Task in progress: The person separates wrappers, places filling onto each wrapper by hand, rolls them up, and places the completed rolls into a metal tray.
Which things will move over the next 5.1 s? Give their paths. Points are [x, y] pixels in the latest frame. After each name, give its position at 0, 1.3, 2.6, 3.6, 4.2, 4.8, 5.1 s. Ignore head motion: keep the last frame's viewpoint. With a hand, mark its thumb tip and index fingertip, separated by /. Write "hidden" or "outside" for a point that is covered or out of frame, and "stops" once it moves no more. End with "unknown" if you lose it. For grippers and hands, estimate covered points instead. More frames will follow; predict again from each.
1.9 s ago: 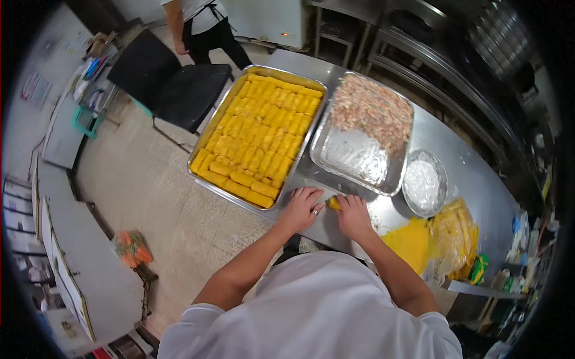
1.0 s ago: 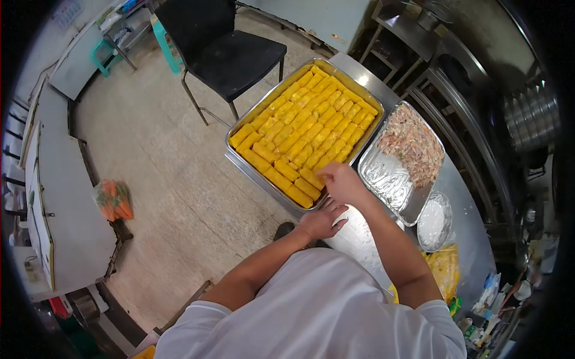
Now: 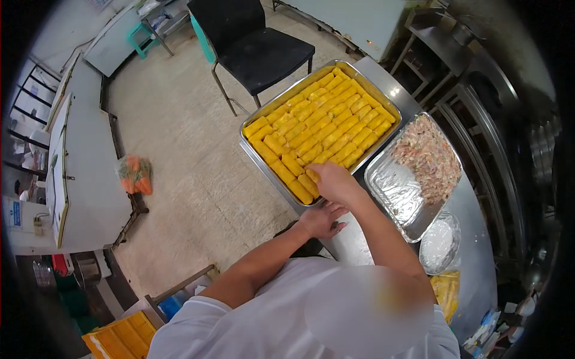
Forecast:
yellow spring roll wrapper: [404, 291] [404, 291] [398, 285] [368, 247] [370, 240] stops
loose stack of yellow wrappers: [403, 297] [403, 297] [424, 313] [411, 292] stops
portion of pink meat filling: hidden hidden hidden hidden hidden [421, 153] [388, 164]
left hand: [343, 225]/[346, 210] [341, 229]/[347, 225] [387, 262]/[390, 257] [350, 230]/[356, 218] [341, 233]/[347, 226] stops
right hand: [322, 181]/[312, 168] [366, 270]/[369, 264] [404, 307]/[410, 305] [392, 273]/[398, 271] [389, 253]/[393, 249] [416, 166]/[418, 156] [390, 172]/[389, 167]

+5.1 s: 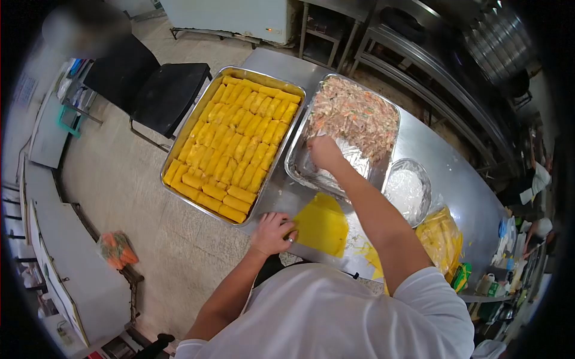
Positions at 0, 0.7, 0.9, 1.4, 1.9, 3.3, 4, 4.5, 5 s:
portion of pink meat filling: [311, 144] [303, 170] [316, 178] [312, 233] stops
right hand: [316, 150]/[315, 146] [303, 172]/[299, 169] [318, 172]/[309, 172] [310, 241]/[306, 235] [322, 239]/[318, 233] [339, 187]/[335, 185] [338, 233]/[334, 226] [338, 233]/[335, 228] [329, 240]/[328, 237]

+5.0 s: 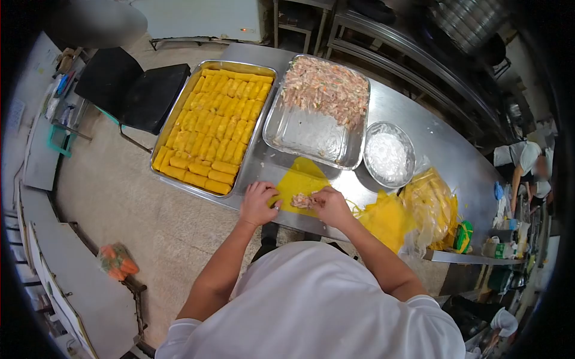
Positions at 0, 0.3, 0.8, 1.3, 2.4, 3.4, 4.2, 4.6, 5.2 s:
yellow spring roll wrapper: [303, 187] [303, 187] [304, 189] [304, 188] [304, 184] [310, 202] [310, 202] [312, 198] [313, 198]
left hand: [278, 202]/[276, 194] [279, 202]/[276, 195] [280, 203]/[274, 197] [283, 205]/[278, 205] [301, 216]/[304, 194] [303, 221]/[304, 216] [307, 216]/[307, 208] [308, 207]/[307, 200] [308, 211]/[310, 200]
right hand: [315, 204]/[313, 201] [316, 204]/[315, 203] [329, 199]/[332, 197] [324, 208]/[326, 209] [308, 213]/[309, 203] [314, 226]/[313, 218] [316, 219]/[316, 211] [314, 215]/[315, 206] [376, 167]/[373, 154]

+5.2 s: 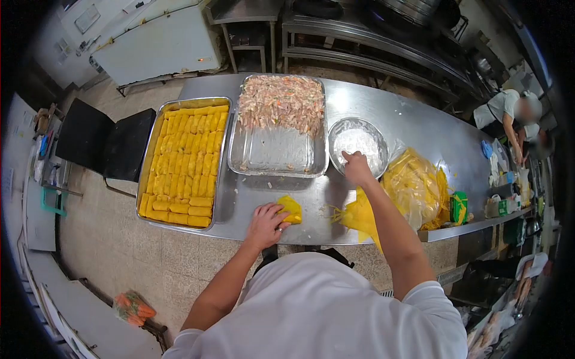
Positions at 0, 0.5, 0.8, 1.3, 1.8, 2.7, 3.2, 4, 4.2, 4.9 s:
right hand: [347, 165]/[341, 153] [348, 176]/[339, 168] [311, 205]/[294, 196] [314, 215]/[297, 203] [305, 211]/[290, 199] [305, 211]/[296, 203] [313, 217]/[304, 212] [298, 228]/[296, 218] [298, 230]/[295, 220] [294, 223]/[292, 212]

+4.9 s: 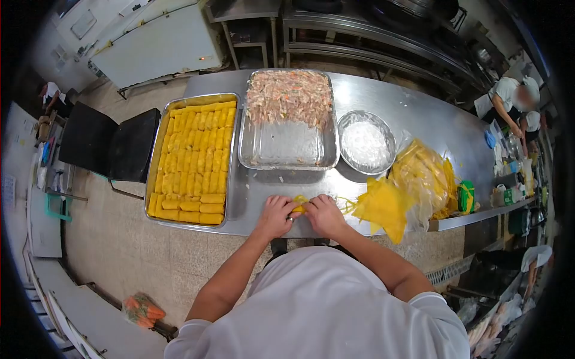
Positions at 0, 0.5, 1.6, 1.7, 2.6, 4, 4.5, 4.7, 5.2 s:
yellow spring roll wrapper: [299, 206] [299, 199] [290, 193] [278, 195] [181, 188] [190, 197] stops
yellow spring roll wrapper: hidden hidden hidden hidden hidden [385, 208] [394, 204] [397, 204] [391, 203]
loose stack of yellow wrappers: [384, 206] [384, 206] [384, 206] [384, 206] [384, 206] [384, 206] [384, 206] [391, 209] [390, 216]
left hand: [298, 214]/[297, 205] [299, 204]/[299, 194] [260, 213]/[257, 203] [263, 214]/[259, 203] [264, 216]/[259, 204] [282, 209]/[279, 202] [375, 202]/[369, 198] [377, 199]/[374, 192] [374, 197]/[375, 188]
right hand: [308, 216]/[305, 205] [308, 207]/[306, 194] [291, 202]/[292, 192] [274, 198]/[276, 193] [185, 193]/[183, 183] [328, 221]/[327, 215] [397, 223]/[398, 218] [401, 223]/[400, 218] [401, 203]/[410, 186]

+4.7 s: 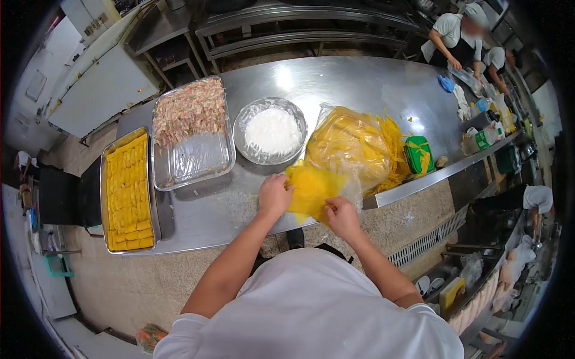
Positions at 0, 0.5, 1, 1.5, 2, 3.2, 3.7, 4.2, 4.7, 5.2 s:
yellow spring roll wrapper: [313, 189] [301, 190] [235, 220] [197, 217] [185, 215] stops
loose stack of yellow wrappers: [320, 193] [319, 202] [308, 190] stops
portion of pink meat filling: hidden hidden hidden hidden hidden [158, 178] [193, 227] [200, 225] [208, 222] [203, 224]
left hand: [293, 188]/[287, 181] [287, 187]/[285, 177] [216, 208]/[215, 196] [189, 221]/[180, 208] [188, 232]/[184, 224] stops
right hand: [328, 208]/[328, 202] [320, 187]/[326, 165] [247, 208]/[247, 208] [222, 219]/[216, 208] [189, 186]/[186, 172] [157, 176]/[157, 177] [198, 232]/[193, 228] [207, 226]/[205, 223] [219, 221]/[215, 217] [210, 226]/[202, 217]

